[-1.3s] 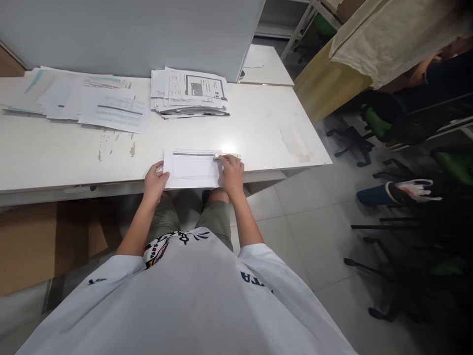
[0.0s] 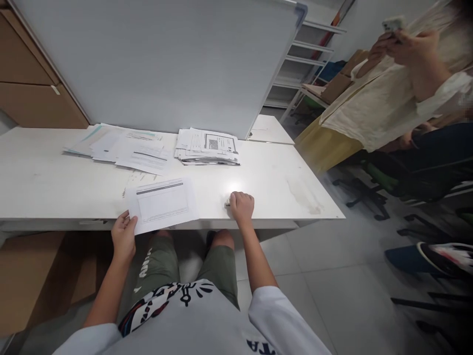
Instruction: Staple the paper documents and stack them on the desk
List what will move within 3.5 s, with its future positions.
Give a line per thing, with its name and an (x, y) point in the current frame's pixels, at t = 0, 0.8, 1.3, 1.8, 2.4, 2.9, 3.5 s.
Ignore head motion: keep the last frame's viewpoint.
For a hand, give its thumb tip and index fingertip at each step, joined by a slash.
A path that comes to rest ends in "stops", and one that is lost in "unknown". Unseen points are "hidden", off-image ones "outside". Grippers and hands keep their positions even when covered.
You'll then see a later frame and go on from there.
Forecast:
printed form with dark header stripe: (161, 204) (171, 199) (180, 165) (212, 142) stops
left hand: (137, 216)/(131, 212) (148, 210)/(142, 206) (157, 174)/(152, 170) (195, 138)/(188, 129) (153, 191)/(148, 181) (139, 172)/(127, 165) (130, 168)/(127, 167)

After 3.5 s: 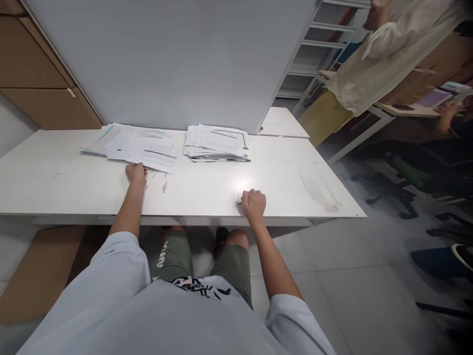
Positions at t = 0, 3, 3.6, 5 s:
cream stapler: (248, 202) (258, 201) (258, 201) (245, 198)
printed table document: (154, 158) (221, 210) (222, 211) (214, 122)
left hand: (141, 166)/(139, 164) (224, 224)/(227, 224) (245, 243)/(248, 232) (216, 140)/(224, 128)

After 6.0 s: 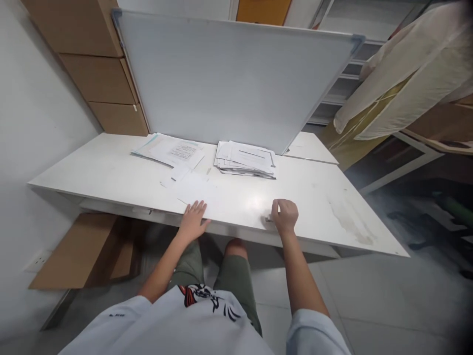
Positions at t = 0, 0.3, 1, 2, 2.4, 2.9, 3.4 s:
blank-faced white paper: (196, 190) (214, 211) (243, 236) (227, 229) (230, 227) (226, 226) (230, 232)
white sheet with dark line: (177, 177) (185, 192) (199, 201) hidden hidden hidden hidden
left hand: (208, 218)/(206, 204) (208, 224)/(207, 209) (181, 212)/(187, 200) (206, 216)/(200, 202) (211, 214)/(205, 198) (205, 211)/(203, 199) (209, 228)/(209, 226)
right hand: (275, 200)/(272, 205) (257, 223)/(250, 230) (254, 253)/(255, 249) (246, 240)/(247, 234) (252, 228)/(251, 234) (248, 226)/(248, 230) (251, 232)/(253, 232)

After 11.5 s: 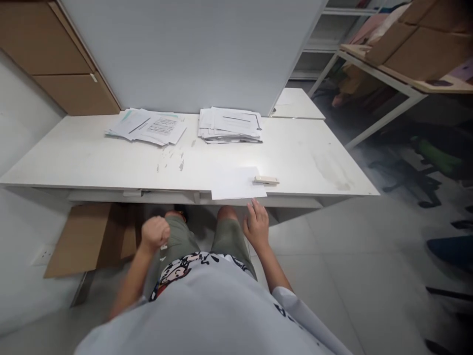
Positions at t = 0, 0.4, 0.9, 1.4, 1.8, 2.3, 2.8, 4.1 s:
blank-faced white paper: (236, 183) (226, 180) (242, 105) (236, 120) stops
document with dense text: (161, 128) (161, 128) (161, 128) (155, 131) (166, 134) (209, 195) (226, 185) (237, 179)
right hand: (246, 217)/(244, 202) (230, 187)/(223, 181) (231, 120)/(228, 116) (172, 143)/(171, 135) (187, 143)/(183, 140) (233, 213)/(227, 208) (254, 198)/(252, 190) (257, 178)/(254, 179)

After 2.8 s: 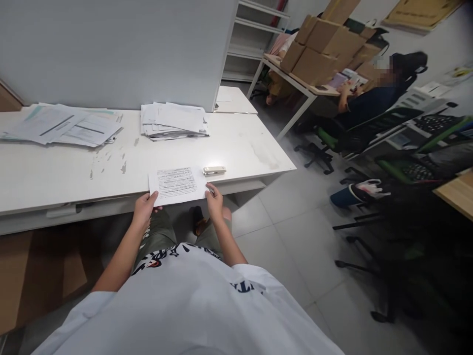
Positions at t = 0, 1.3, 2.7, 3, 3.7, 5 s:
cream stapler: (214, 171) (215, 171) (203, 170) stops
document with dense text: (177, 184) (188, 177) hidden hidden (177, 118) (177, 118)
printed sheet with black bar: (92, 128) (92, 128) (92, 128) (92, 128) (87, 139) (151, 167)
left hand: (159, 192)/(158, 197) (176, 184)/(176, 189) unknown
right hand: (207, 192)/(205, 185) (207, 174)/(205, 174) (201, 162)/(204, 165) (202, 163)/(204, 166) (204, 168)/(205, 171) (205, 170)/(206, 176)

